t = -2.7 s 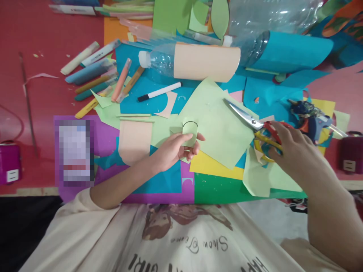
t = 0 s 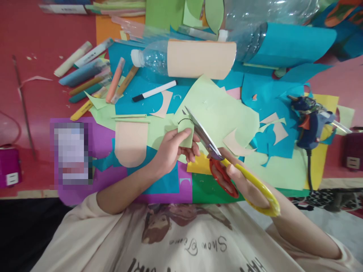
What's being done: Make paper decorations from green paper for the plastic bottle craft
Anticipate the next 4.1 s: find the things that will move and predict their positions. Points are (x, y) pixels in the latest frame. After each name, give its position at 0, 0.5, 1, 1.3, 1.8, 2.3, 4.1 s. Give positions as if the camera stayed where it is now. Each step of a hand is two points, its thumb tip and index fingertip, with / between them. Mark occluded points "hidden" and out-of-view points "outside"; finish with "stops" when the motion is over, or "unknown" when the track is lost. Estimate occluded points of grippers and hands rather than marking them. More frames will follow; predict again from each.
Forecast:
small rounded light green paper piece: (185, 131) (186, 132) (186, 131) (185, 131) (186, 122) (179, 125) (179, 122)
left hand: (192, 129)/(196, 142) (192, 130)/(202, 139) (192, 131)/(201, 136) (192, 132)/(198, 136) (190, 120)/(187, 135) (188, 127)/(191, 142) (187, 127)/(184, 143)

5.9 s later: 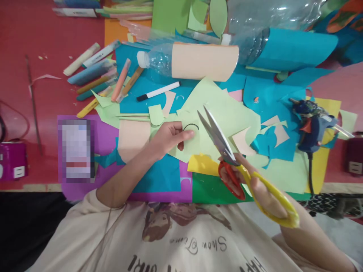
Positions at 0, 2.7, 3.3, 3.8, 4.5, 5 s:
small rounded light green paper piece: (191, 138) (185, 134) (184, 134) (184, 128) (185, 134) (184, 129)
left hand: (199, 134)/(190, 137) (189, 129)/(169, 135) (188, 128)/(171, 135) (194, 126)/(193, 138) (194, 134)/(192, 147) (192, 132)/(190, 144)

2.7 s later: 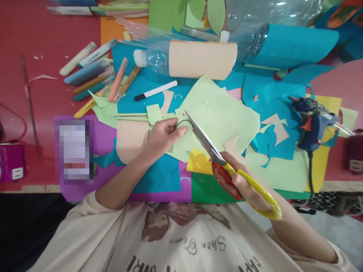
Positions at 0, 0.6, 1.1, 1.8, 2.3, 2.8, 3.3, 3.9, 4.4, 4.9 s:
scissors with red and yellow handles: (222, 161) (224, 161) (222, 160) (222, 161) (224, 160) (226, 159) (227, 159) (227, 160) (229, 162) (244, 153)
small rounded light green paper piece: (183, 134) (182, 134) (182, 128) (183, 134) (182, 128) (181, 124) stops
left hand: (187, 129)/(167, 135) (186, 128)/(169, 135) (192, 126)/(192, 138) (192, 134)/(190, 147) (190, 131)/(189, 144) (187, 129)/(187, 140) (187, 128)/(186, 138) (185, 125)/(185, 136) stops
right hand: (233, 177)/(209, 166) (235, 179)/(215, 168) (234, 174)/(213, 169) (239, 172)/(208, 166) (240, 173)/(208, 163) (242, 174)/(214, 165) (239, 174)/(215, 166) (242, 176)/(217, 167) (243, 178)/(217, 167) (235, 161)/(231, 152)

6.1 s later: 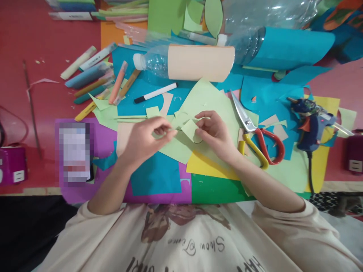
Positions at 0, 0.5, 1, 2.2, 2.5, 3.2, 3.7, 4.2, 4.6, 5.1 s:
small rounded light green paper piece: (153, 113) (166, 117) (183, 122) (178, 109) (176, 109) (190, 114) stops
small rounded light green paper piece: (192, 131) (195, 129) (195, 127) (198, 119) (213, 116) (194, 142) stops
left hand: (174, 130)/(170, 132) (150, 109)/(153, 114) (180, 123)/(179, 127) (190, 130)/(185, 119) (185, 125)/(180, 115) (193, 137)/(195, 122) (188, 135)/(195, 119) stops
right hand: (194, 132)/(196, 121) (200, 129)/(197, 128) (201, 123)/(198, 122) (196, 129)/(198, 128) (214, 118)/(213, 118) (196, 132)/(204, 127) (195, 134)/(202, 123) stops

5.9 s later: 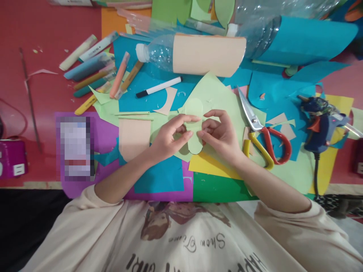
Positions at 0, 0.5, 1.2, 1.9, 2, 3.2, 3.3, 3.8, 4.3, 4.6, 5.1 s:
small rounded light green paper piece: (195, 111) (194, 111) (195, 112) (194, 112) (194, 111) (189, 108) (187, 107) (189, 113) (191, 113) (190, 111) (193, 109)
dark blue hot glue gun: (324, 119) (324, 119) (324, 119) (324, 119) (324, 119) (297, 114) (295, 114) (255, 122) (269, 118) (325, 105) (249, 134)
thin blue paper strip: hidden hidden hidden hidden hidden hidden hidden (206, 117) (212, 114) (225, 110) (222, 108)
left hand: (192, 133)/(200, 121) (195, 134)/(203, 118) (193, 133)/(205, 121) (194, 134)/(204, 118) (194, 134)/(203, 117) (190, 129)/(197, 114) (190, 128)/(196, 113) (190, 131)/(199, 122) (190, 131)/(201, 119) (187, 130)/(196, 114) (191, 132)/(199, 113)

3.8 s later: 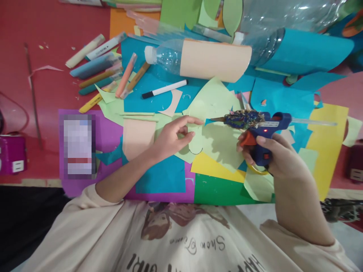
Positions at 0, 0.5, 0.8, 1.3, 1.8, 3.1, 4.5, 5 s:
dark blue hot glue gun: (261, 127) (275, 124) (327, 114) (256, 138) (238, 137) (249, 138) (312, 132) (312, 132)
thin blue paper strip: (210, 120) (216, 118) (228, 113) (227, 112) (227, 112) (227, 112) (226, 114) hidden
left hand: (194, 133)/(204, 125) (194, 133)/(205, 121) (191, 132)/(200, 116) (195, 134)/(203, 115) (192, 134)/(203, 115) (193, 134)/(205, 115) (193, 134)/(203, 115) (191, 133)/(201, 115)
right hand: (255, 136)/(243, 142) (262, 132)/(252, 136) (303, 123)/(290, 124) (240, 146)/(235, 151) (225, 144)/(224, 154) (233, 143)/(237, 157) (235, 116)/(231, 111) (268, 90)/(268, 90)

